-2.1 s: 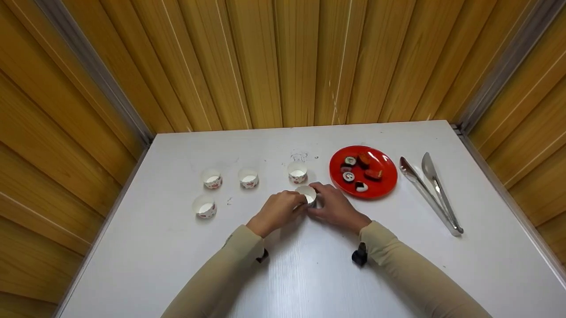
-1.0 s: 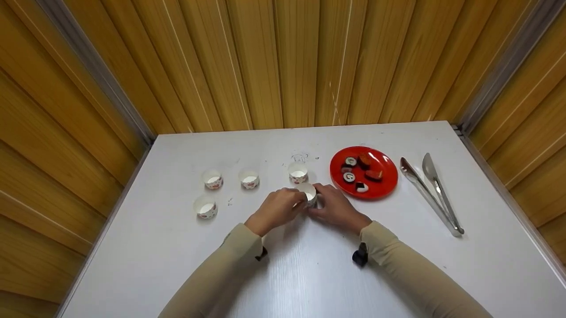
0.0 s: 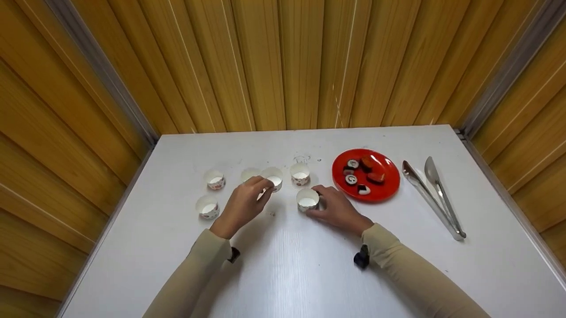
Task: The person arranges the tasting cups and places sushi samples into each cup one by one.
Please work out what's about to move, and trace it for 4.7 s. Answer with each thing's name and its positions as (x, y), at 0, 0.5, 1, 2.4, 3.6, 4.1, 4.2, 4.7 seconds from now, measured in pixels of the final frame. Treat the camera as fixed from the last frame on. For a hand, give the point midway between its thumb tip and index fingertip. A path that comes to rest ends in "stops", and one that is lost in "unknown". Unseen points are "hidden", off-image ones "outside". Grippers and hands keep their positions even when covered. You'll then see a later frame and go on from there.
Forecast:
white patterned paper cup: (272, 179) (255, 181) (245, 190) (245, 204) stops
left hand: (277, 192) (261, 196) (250, 204) (250, 217) (250, 218) (241, 202) (234, 197) (215, 194)

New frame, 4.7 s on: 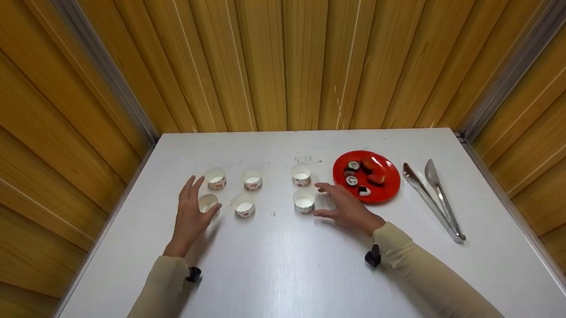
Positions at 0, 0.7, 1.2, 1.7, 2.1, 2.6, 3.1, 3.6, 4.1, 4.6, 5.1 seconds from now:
metal tongs: (436, 201) (436, 201) (436, 201) (436, 201) (436, 201) (436, 201) (436, 201) (434, 195) (433, 195) (434, 191) (434, 179)
left hand: (216, 194) (213, 200) (214, 203) stops
right hand: (319, 203) (332, 203) (346, 198) (367, 192) (383, 188) (407, 185) (426, 190) (432, 192) (433, 194) (437, 191) (441, 185)

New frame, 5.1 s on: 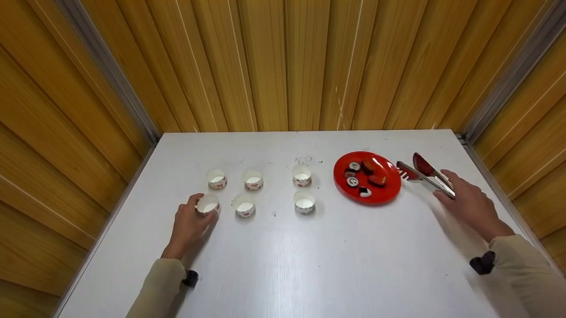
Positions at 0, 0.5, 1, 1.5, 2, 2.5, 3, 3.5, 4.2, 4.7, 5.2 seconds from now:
metal tongs: (435, 180) (416, 179) (401, 185) (397, 186) (394, 186) (394, 186) (394, 186) (394, 187) (394, 182) (382, 172) (355, 164)
small black and white sushi piece: (365, 193) (365, 193) (365, 193) (365, 193) (365, 193) (365, 193) (365, 193) (365, 191) (365, 186) (353, 171) (328, 165)
right hand: (442, 186) (421, 186) (408, 195) (405, 197) (403, 197) (403, 196) (402, 196) (401, 196) (404, 190) (395, 178) (370, 171)

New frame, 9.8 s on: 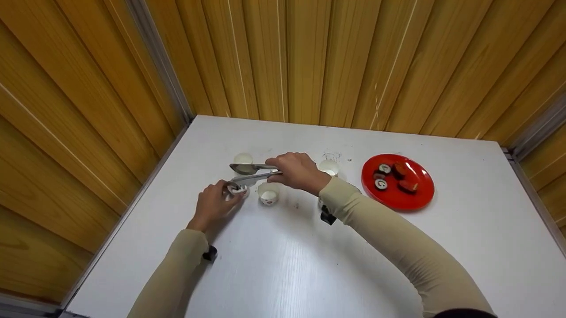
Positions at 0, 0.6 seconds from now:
metal tongs: (259, 171) (276, 166)
right hand: (273, 180) (288, 173)

